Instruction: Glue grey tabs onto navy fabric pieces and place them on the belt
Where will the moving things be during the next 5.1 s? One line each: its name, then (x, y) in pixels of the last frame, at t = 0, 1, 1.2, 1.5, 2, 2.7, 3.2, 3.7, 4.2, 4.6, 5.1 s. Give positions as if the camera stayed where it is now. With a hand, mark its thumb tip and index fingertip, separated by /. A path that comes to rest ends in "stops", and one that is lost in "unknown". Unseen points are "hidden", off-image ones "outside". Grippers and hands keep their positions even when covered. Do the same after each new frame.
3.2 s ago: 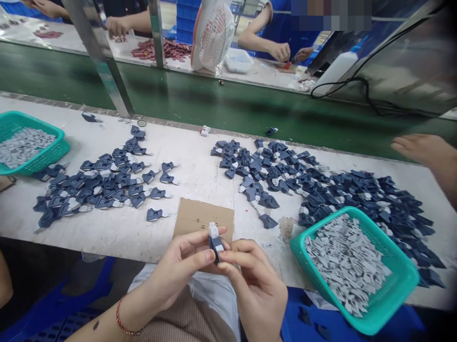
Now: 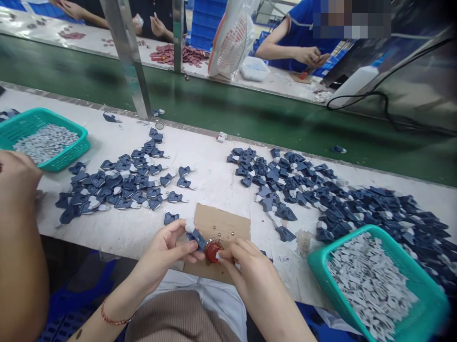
navy piece with white tip: (196, 237) (217, 256) (224, 261) (228, 264) (238, 264) (218, 151) (212, 114) (196, 115) stops
navy piece with white tip: (339, 149) (339, 149) (339, 149) (339, 149) (339, 149) (339, 149) (339, 149) (331, 123) (422, 122) (258, 165) (187, 225)
small grey tab: (218, 255) (237, 263) (237, 263) (235, 267) (239, 275) hidden hidden hidden hidden hidden hidden
small grey tab: hidden hidden hidden hidden hidden hidden hidden hidden (285, 272) (287, 274) (256, 257)
left hand: (202, 240)/(199, 231) (220, 263)/(214, 251) (229, 268)/(221, 257) (230, 271)/(225, 260) (243, 282)/(242, 251) (212, 156)/(207, 151) (206, 122)/(206, 118) (261, 134)/(264, 126) (262, 130)/(260, 124) (246, 166)/(242, 161) (189, 224)/(187, 218)
right hand: (223, 253)/(220, 265) (238, 260)/(236, 259) (237, 268)/(236, 263) (237, 273)/(236, 268) (237, 283)/(246, 279) (340, 257)/(332, 257) (350, 261)/(343, 264) unknown

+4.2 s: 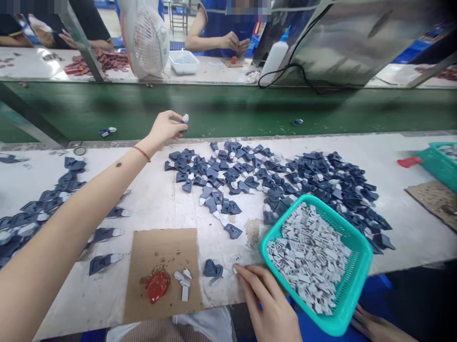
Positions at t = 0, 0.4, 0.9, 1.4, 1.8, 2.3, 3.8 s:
navy piece with white tip: (184, 122) (113, 194) (105, 268) (115, 283) (115, 284) (120, 283) (160, 274)
small grey tab: (235, 270) (232, 275) (186, 277) (149, 287) (146, 287) (147, 286) (147, 290)
left hand: (186, 129)/(184, 122) (147, 182)/(147, 175) (102, 269)/(107, 257) (111, 285)/(116, 276) (111, 287)/(116, 276) (114, 289)/(118, 276) (155, 298)/(160, 268)
right hand: (242, 282)/(235, 267) (237, 285)/(232, 281) (192, 283)/(185, 279) (155, 287)/(147, 296) (152, 284)/(148, 303) (154, 283)/(148, 301) (159, 314)/(159, 298)

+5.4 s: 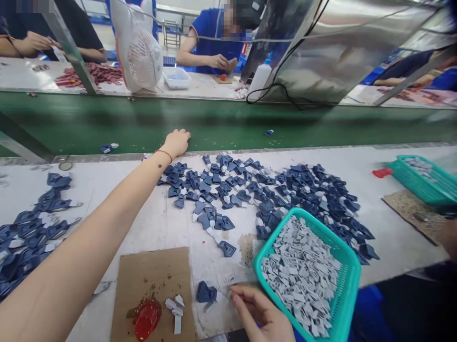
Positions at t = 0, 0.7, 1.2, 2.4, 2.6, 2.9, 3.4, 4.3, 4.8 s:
navy piece with white tip: hidden (156, 179) (40, 336) outside outside outside outside (48, 263) (96, 146)
small grey tab: (230, 294) (229, 296) (144, 328) (137, 321) (133, 333) outside outside hidden hidden
left hand: (192, 144)/(191, 137) (172, 160)/(176, 162) (102, 293)/(103, 276) (100, 331)/(100, 318) (106, 339)/(109, 318) outside/(118, 328) outside/(128, 335) (106, 233)/(109, 213) (113, 144)/(109, 141)
right hand: (233, 291)/(229, 291) (235, 302)/(227, 294) (153, 328)/(146, 333) (143, 318)/(136, 334) (130, 332)/(132, 329) outside/(125, 338) outside (275, 258)/(268, 252) (265, 255)/(260, 256)

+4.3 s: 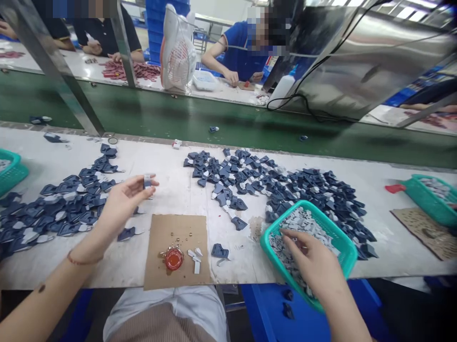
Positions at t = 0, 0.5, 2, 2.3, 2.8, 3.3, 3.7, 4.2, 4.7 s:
navy piece with white tip: (148, 181) (148, 126) (127, 125) stops
navy piece with white tip: (214, 129) (214, 129) (197, 133) (184, 173) (158, 240) (149, 244) (144, 246) (139, 250) (135, 250)
small grey tab: hidden hidden (284, 231) (274, 242) (227, 236) (225, 238) (223, 233) (175, 257) (172, 256)
left hand: (158, 187)/(155, 176) (153, 128)/(150, 126) (195, 134)/(196, 134) (185, 169)/(186, 166) (160, 235)/(160, 229) (153, 241)/(155, 233) (149, 241)/(152, 236) (145, 246)/(150, 240) (143, 245)/(146, 241)
right hand: (284, 234)/(277, 233) (275, 233)/(270, 236) (282, 229)/(283, 231) (271, 243)/(277, 248) (229, 236)/(226, 235) (228, 238)/(227, 244) (225, 236)/(222, 231) (177, 258)/(167, 259) (176, 257)/(169, 260)

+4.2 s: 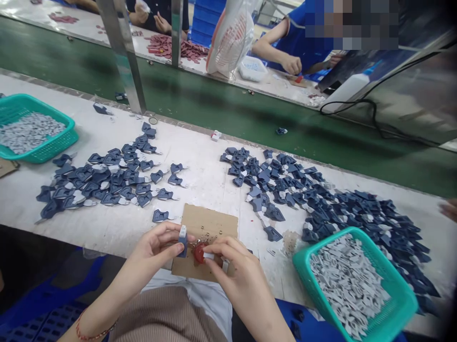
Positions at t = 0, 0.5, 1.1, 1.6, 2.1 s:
navy piece with white tip: (182, 242) (178, 241) (180, 244) (184, 245) (200, 252)
small grey tab: (208, 256) (206, 254) (200, 253) (200, 253) (218, 260)
left hand: (185, 239)/(187, 233) (182, 236)/(182, 232) (178, 234)/(184, 230) (187, 248)/(188, 239) (204, 257)/(201, 249)
right hand: (210, 257)/(201, 255) (210, 256)/(202, 256) (208, 255)/(201, 261) (209, 256)/(200, 259) (221, 257)/(217, 253)

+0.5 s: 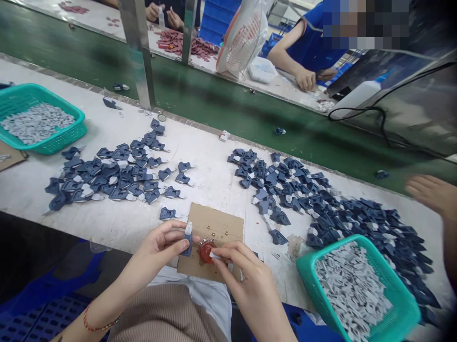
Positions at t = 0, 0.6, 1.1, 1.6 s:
navy piece with white tip: (187, 240) (189, 243) (192, 245) (210, 253)
small grey tab: (214, 255) (208, 254) (208, 254) (229, 262)
left hand: (191, 236)/(190, 232) (188, 233)/(192, 230) (197, 248)/(197, 239) (215, 258)/(211, 250)
right hand: (217, 257)/(210, 257) (216, 256)/(208, 261) (217, 257)/(208, 260) (232, 260)/(228, 255)

